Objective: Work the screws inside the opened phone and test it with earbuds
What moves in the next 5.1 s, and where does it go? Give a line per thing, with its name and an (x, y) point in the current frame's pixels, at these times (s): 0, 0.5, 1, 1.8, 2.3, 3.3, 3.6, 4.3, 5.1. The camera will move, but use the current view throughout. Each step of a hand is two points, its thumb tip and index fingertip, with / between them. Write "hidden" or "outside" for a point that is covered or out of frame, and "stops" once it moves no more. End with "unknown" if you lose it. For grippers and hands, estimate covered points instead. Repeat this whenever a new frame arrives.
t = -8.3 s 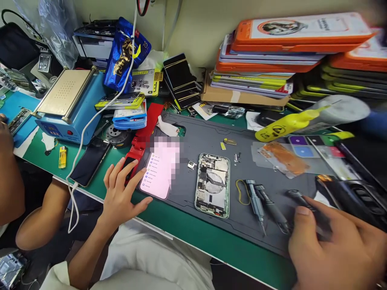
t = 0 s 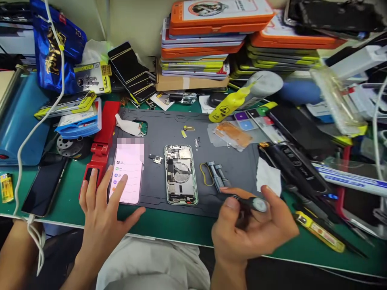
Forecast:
dark gray precision screwdriver: (243, 202) (243, 207) (234, 205) (235, 208) (243, 211) (256, 208) (255, 208) (288, 217) (238, 190)
small black and silver phone component: (156, 160) (156, 160) (158, 162) (159, 181) (159, 181) hidden hidden hidden hidden
left hand: (137, 201)/(124, 178) (138, 191)/(134, 173) (158, 159)/(157, 158) (160, 168)/(154, 171) (153, 163)/(156, 162) (192, 203)/(191, 195) (193, 207)/(195, 198) (180, 213)/(191, 202) (172, 206)/(188, 199)
right hand: (219, 195)/(261, 188) (221, 203)/(273, 195) (224, 207)/(269, 196) (233, 209)/(275, 195) (236, 212)/(284, 200) (263, 209)/(314, 202) (264, 210)/(314, 202) (294, 212)/(348, 204) (223, 176)/(226, 174)

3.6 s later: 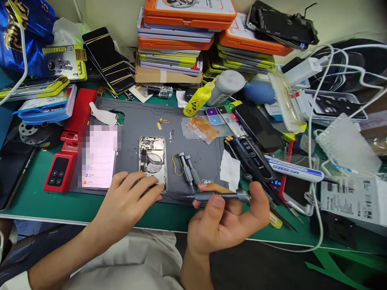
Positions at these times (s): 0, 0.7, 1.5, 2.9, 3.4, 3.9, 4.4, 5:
dark gray precision screwdriver: (216, 196) (241, 202) (206, 181) (236, 178) stops
gray precision screwdriver with ribbed grip: (194, 172) (194, 172) (194, 172) (162, 167) (191, 187) (186, 188) (186, 189) (189, 189)
left hand: (158, 195)/(162, 186) (148, 202)/(160, 191) (141, 195)/(157, 188) (155, 204)/(157, 190) (152, 200)/(160, 189) stops
right hand: (214, 193)/(249, 184) (234, 193)/(271, 184) (188, 166)/(193, 165) (154, 171)/(154, 155) (190, 177)/(201, 161) (179, 182)/(197, 165) stops

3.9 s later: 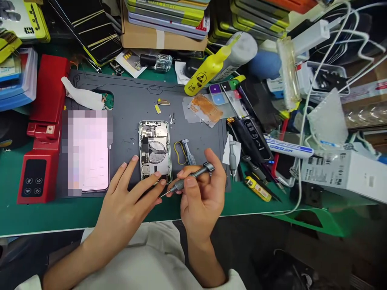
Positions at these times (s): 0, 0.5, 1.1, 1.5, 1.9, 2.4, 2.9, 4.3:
gray precision screwdriver with ribbed grip: (190, 178) (190, 179) (194, 180) (192, 180) (190, 180) (191, 181) (190, 181) (200, 185)
right hand: (187, 175)/(205, 153) (186, 175)/(204, 154) (187, 176)/(205, 155) (188, 176)/(206, 155) (186, 176)/(203, 155) (190, 175)/(205, 154) (189, 177)/(208, 154) (188, 185)/(213, 174)

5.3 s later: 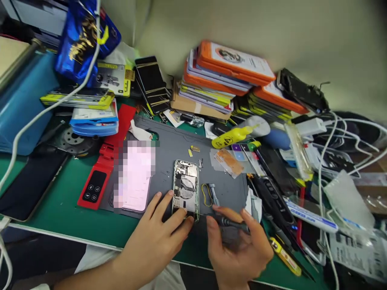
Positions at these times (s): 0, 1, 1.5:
gray precision screwdriver with ribbed grip: (230, 222) (224, 223) (221, 215)
right hand: (211, 217)/(238, 212) (222, 215)/(242, 200) (223, 211)/(234, 195)

